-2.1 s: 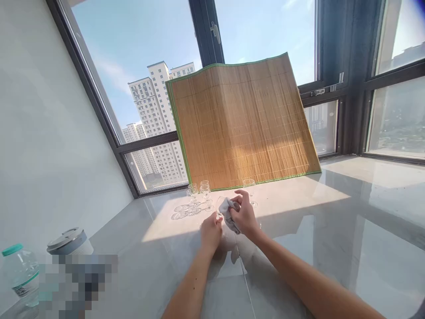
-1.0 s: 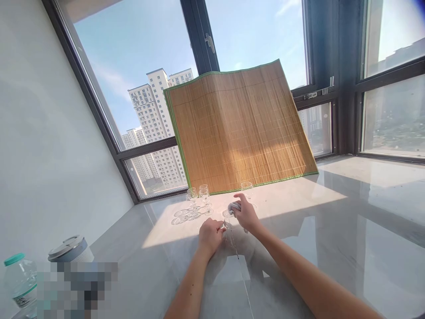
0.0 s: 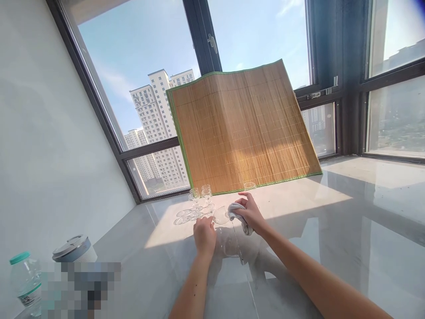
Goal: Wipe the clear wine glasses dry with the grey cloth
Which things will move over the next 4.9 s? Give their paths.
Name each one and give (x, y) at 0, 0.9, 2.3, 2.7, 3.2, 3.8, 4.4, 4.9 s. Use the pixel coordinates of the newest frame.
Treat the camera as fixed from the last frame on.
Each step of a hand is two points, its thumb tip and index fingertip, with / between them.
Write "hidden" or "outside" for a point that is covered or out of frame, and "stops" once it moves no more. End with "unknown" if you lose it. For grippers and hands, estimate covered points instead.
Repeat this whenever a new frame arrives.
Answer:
grey cloth: (238, 214) (230, 214) (227, 217) (229, 214) (239, 201) (231, 223) (230, 218) (234, 217)
clear wine glass: (222, 215) (226, 216) (224, 218) (225, 218) (229, 219) (229, 222) (228, 221) (231, 219)
left hand: (210, 225)/(215, 220) (217, 224)/(220, 222) (216, 225)/(219, 229) (220, 226)/(222, 230) (225, 227)/(228, 226) (225, 229)/(225, 232) (232, 233)/(236, 233) (230, 229)/(233, 226)
right hand: (235, 208)/(239, 195) (237, 212)/(233, 203) (238, 220)/(226, 204) (237, 213)/(229, 201) (244, 199)/(244, 191) (239, 226)/(230, 213) (229, 225)/(227, 205) (240, 223)/(234, 207)

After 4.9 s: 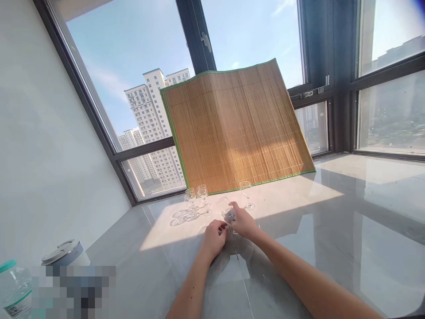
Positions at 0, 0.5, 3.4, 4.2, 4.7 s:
grey cloth: (230, 216) (246, 207) (223, 223) stops
clear wine glass: (226, 219) (227, 218) (247, 191) stops
clear wine glass: (191, 197) (191, 197) (192, 199) (201, 200) (203, 203)
left hand: (226, 229)/(229, 226) (222, 227)/(225, 228) (198, 219)/(199, 227) (205, 214)/(203, 213) (206, 215)/(205, 215)
right hand: (235, 222)/(230, 206) (249, 212)/(249, 199) (222, 227)/(214, 212) (234, 232)/(222, 207) (235, 232)/(220, 209)

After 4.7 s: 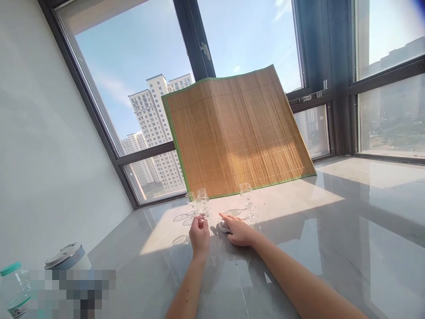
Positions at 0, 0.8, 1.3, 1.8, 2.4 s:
grey cloth: (224, 227) (221, 223) (230, 215) (224, 221) (226, 221)
clear wine glass: (203, 207) (219, 223) stops
left hand: (206, 220)/(205, 219) (214, 230)/(216, 232) (211, 228)/(215, 223) (205, 229)/(213, 224) (209, 227)/(217, 225)
right hand: (234, 237)/(220, 213) (231, 226)/(219, 206) (241, 220)/(231, 202) (231, 221)/(224, 206) (227, 218)/(231, 206)

